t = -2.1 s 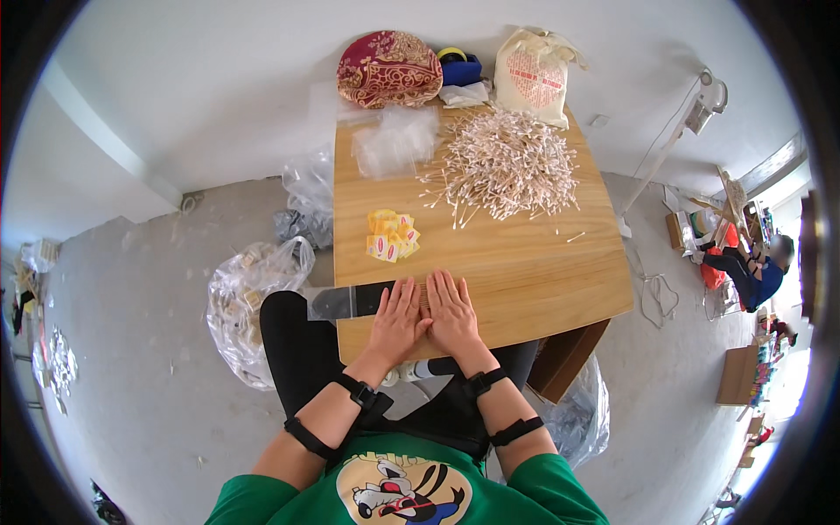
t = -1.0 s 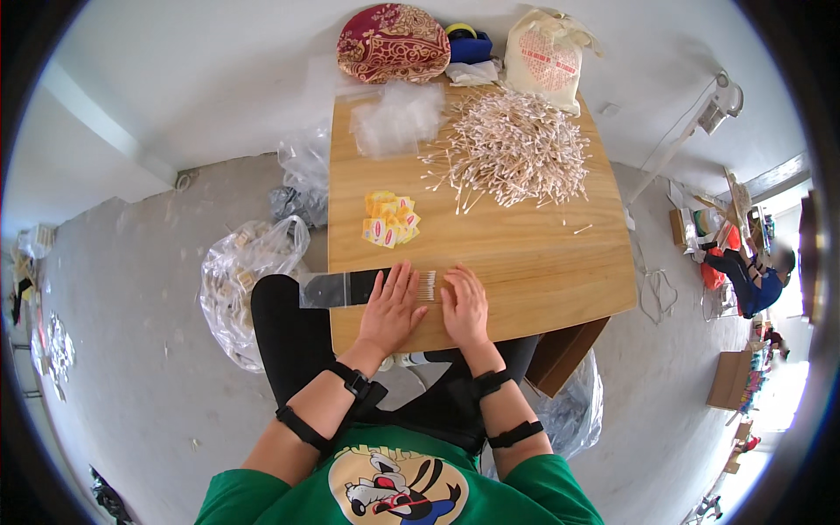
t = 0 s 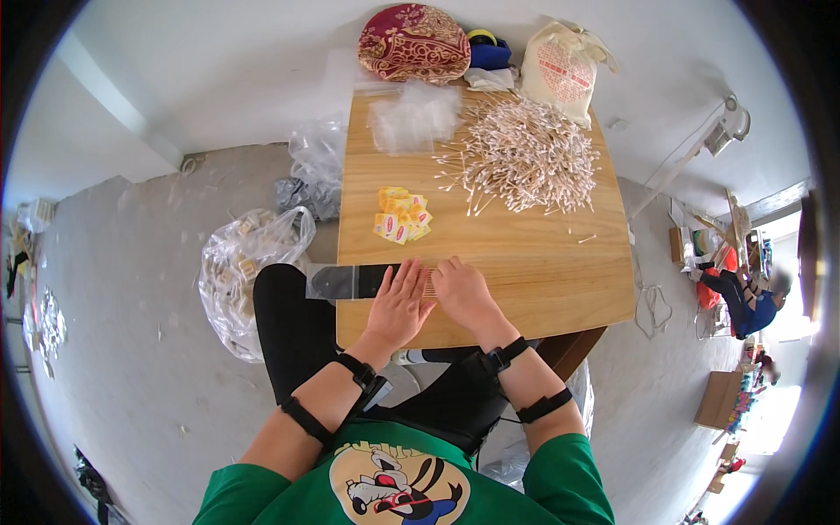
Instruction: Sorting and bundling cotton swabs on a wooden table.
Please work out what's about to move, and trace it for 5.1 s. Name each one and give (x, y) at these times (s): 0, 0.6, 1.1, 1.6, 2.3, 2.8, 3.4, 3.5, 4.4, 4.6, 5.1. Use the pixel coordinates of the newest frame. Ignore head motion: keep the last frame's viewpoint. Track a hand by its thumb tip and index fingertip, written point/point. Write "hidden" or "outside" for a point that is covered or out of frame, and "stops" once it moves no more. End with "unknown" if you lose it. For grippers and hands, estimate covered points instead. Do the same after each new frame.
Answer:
right hand: (442, 286)/(442, 284) (444, 317)/(444, 317) (446, 284)/(444, 278) (446, 285)/(446, 282) (441, 348)/(440, 345) (444, 276)/(450, 276) (446, 277)/(452, 274) (446, 278)/(453, 274) (457, 289)/(458, 280) (443, 303)/(450, 277) (432, 348)/(434, 325)

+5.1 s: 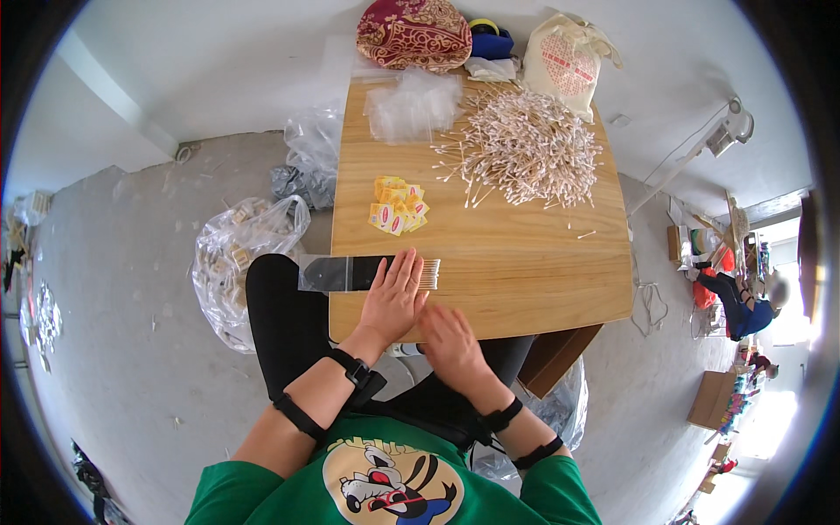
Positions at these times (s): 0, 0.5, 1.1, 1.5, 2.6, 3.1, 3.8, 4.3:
row of cotton swabs: (427, 274) (426, 273) (427, 275) (428, 275) (427, 277) (426, 276) (397, 273) (388, 273)
right hand: (428, 342)/(430, 319) (447, 294)/(442, 289) (451, 295)/(442, 286) (451, 293)/(441, 281) (450, 288)/(442, 273) (430, 294)/(437, 259) (412, 291)/(417, 257) unknown

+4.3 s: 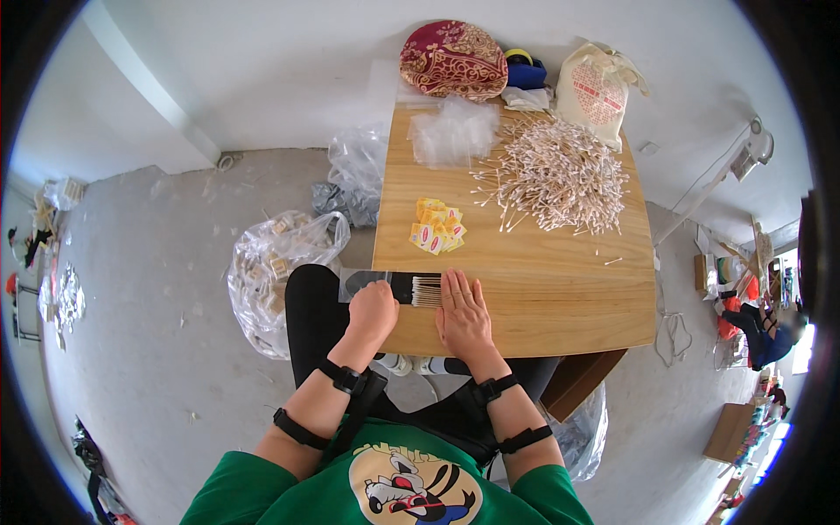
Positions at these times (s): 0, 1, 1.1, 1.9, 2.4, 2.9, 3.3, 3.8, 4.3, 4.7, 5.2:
row of cotton swabs: (423, 290) (407, 288) (405, 288) (388, 288) stops
small bunch of loose cotton swabs: hidden hidden hidden hidden hidden hidden hidden (505, 219) (500, 231) (474, 275) (469, 282)
left hand: (391, 299)/(381, 296) (393, 298)/(384, 300) (393, 297)/(384, 299) (359, 268)/(365, 254) (350, 267)/(366, 249) (355, 265)/(371, 248) (383, 273)/(386, 250) (453, 316)/(455, 292) stops

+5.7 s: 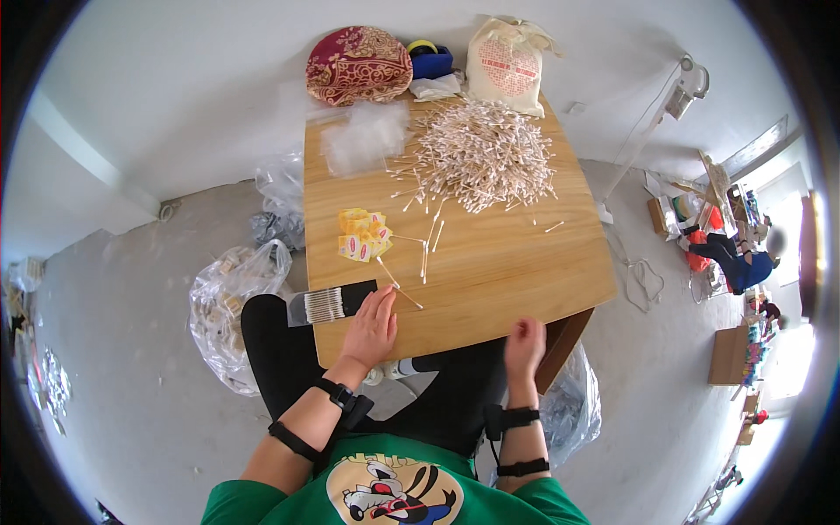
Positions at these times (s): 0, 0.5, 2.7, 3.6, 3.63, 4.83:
small bunch of loose cotton swabs: (407, 283) (405, 297) (414, 306) (412, 308) (413, 308) (424, 309)
left hand: (393, 317)/(394, 293) (385, 282)/(391, 270) (399, 310)/(397, 297) (402, 309)/(400, 290) (403, 310)/(401, 290) (412, 309)/(409, 297)
right hand: (517, 323)/(519, 321) (416, 310)/(419, 309) (433, 271)/(437, 271) (425, 291)/(431, 290) (425, 288)/(432, 286) (452, 274)/(453, 273)

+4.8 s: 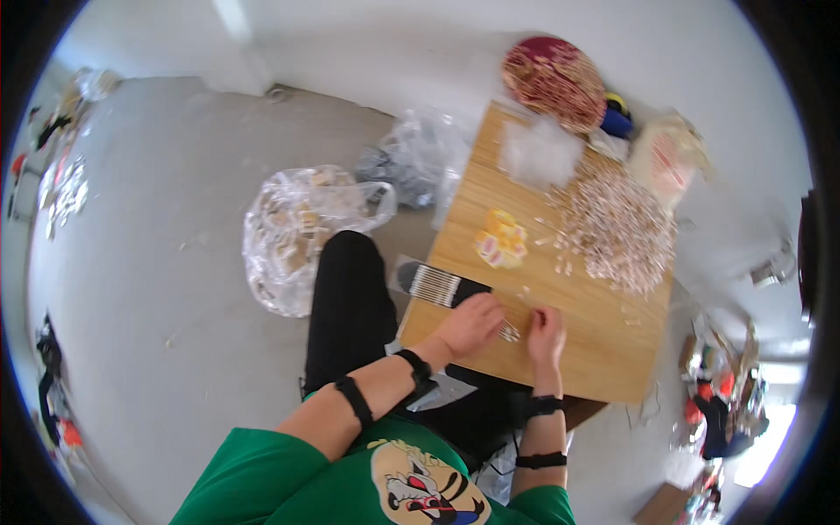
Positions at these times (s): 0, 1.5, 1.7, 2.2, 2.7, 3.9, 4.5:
left hand: (499, 326)/(504, 315) (299, 269)/(294, 250) (298, 269)/(293, 251) (297, 257)/(299, 244) (292, 261)/(295, 250) (495, 304)/(496, 281) (408, 260)/(411, 239)
right hand: (539, 312)/(540, 311) (551, 331)/(554, 330) (551, 331)/(554, 330) (552, 330)/(557, 327) (550, 328)/(553, 327) (510, 321)/(513, 321) (509, 318)/(515, 312)

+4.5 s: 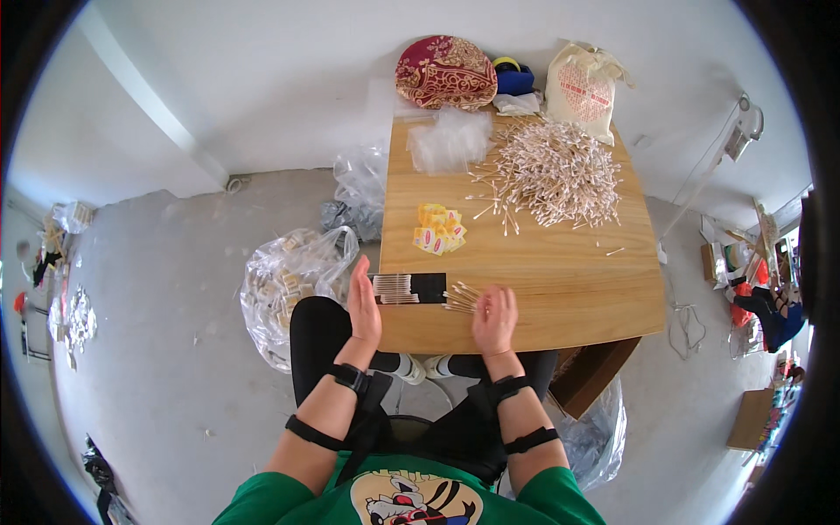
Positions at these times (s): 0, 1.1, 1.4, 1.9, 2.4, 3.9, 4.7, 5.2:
small yellow and white label: hidden hidden hidden (455, 242) (438, 239) (411, 288) (407, 289) (404, 288)
right hand: (480, 297)/(483, 288) (414, 274)/(418, 259) (424, 285)/(429, 266) (451, 243)/(462, 233) (437, 240)/(446, 232) (419, 277)/(421, 274) (425, 304)/(425, 286) (414, 314)/(428, 277)

